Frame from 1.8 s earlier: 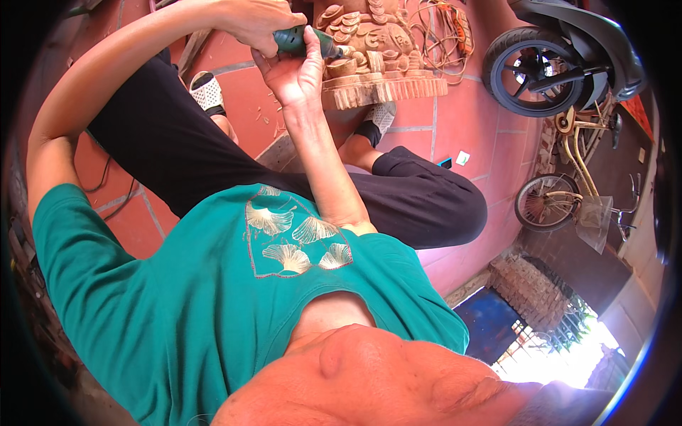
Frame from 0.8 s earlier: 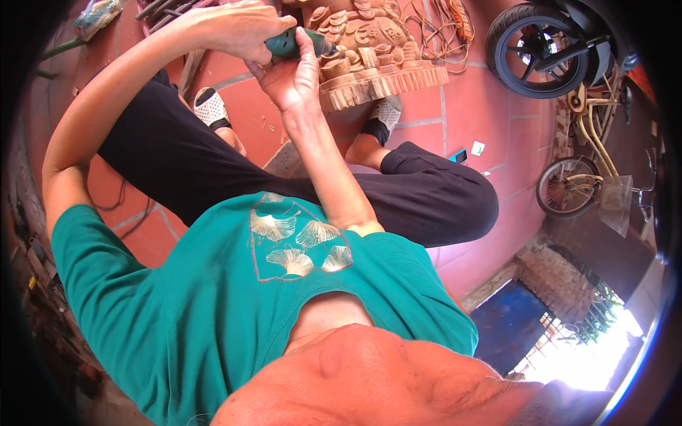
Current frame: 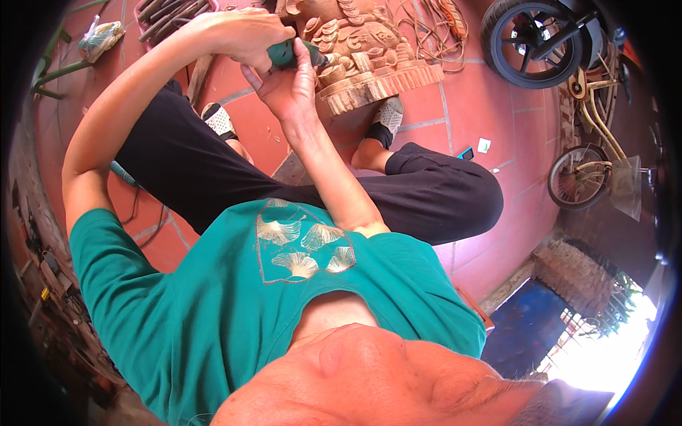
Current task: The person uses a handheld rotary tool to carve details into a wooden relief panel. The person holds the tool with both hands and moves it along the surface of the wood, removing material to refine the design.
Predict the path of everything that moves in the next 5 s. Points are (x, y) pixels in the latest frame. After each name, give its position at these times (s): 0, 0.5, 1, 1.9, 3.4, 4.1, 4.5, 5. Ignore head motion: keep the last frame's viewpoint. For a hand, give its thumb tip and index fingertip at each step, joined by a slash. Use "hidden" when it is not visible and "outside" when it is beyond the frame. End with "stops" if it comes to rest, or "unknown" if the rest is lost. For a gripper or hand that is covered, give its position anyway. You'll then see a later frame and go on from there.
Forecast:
green handheld rotary tool: (292, 53) (281, 54) (272, 56) (296, 62) (274, 93) stops
left hand: (253, 61)/(284, 32) (241, 73)/(274, 35) (228, 85)/(266, 38) (250, 74)/(287, 45) (222, 97)/(266, 70) (221, 96)/(265, 70) (221, 95)/(265, 68) (222, 97)/(263, 65)
right hand: (297, 39)/(278, 35) (279, 41)/(263, 37) (263, 47)/(253, 43) (296, 53)/(279, 50) (268, 91)/(251, 86) stops

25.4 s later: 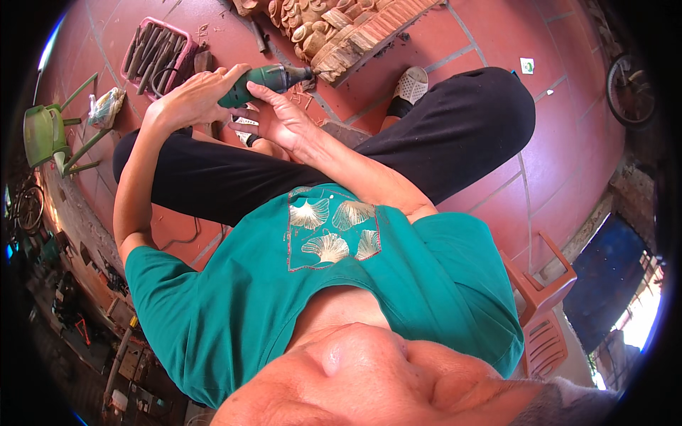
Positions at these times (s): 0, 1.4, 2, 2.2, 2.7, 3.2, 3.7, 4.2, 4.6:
left hand: (221, 116)/(243, 68) (228, 108)/(249, 61) (230, 107)/(252, 59) (228, 108)/(250, 60) (228, 107)/(247, 60) (225, 104)/(247, 59) (229, 104)/(252, 58) (236, 105)/(259, 55) (227, 103)/(252, 54)

